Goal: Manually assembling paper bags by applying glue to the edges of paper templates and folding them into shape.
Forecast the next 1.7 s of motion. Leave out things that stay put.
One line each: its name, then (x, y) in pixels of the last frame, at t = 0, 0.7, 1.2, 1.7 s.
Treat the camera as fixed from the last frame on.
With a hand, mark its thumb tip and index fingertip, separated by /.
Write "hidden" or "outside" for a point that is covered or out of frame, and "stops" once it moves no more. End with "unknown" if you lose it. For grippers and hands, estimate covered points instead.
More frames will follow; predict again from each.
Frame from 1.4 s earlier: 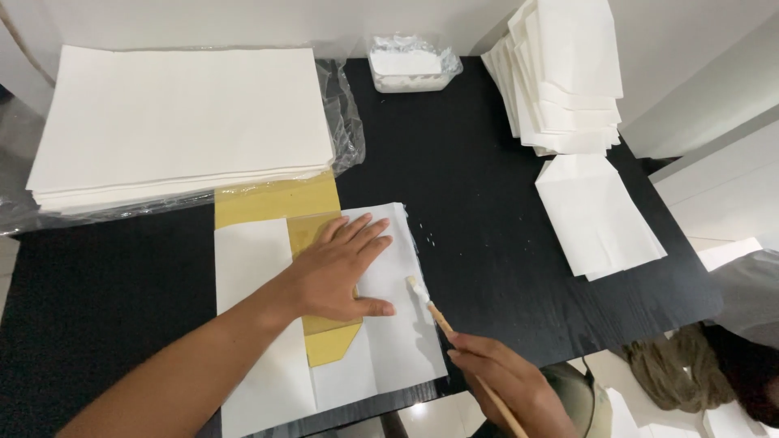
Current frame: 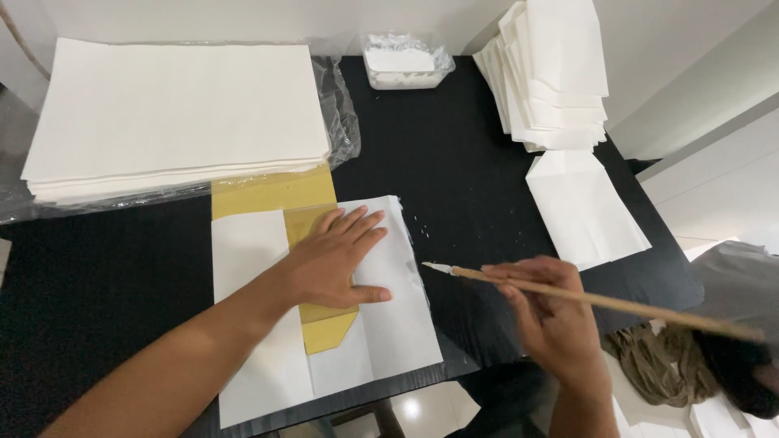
wooden glue brush: (593, 299) (531, 281) (535, 278) (503, 370)
right hand: (500, 289)/(517, 269) (469, 296)/(474, 295) (469, 297)/(476, 295) (464, 357)/(482, 356)

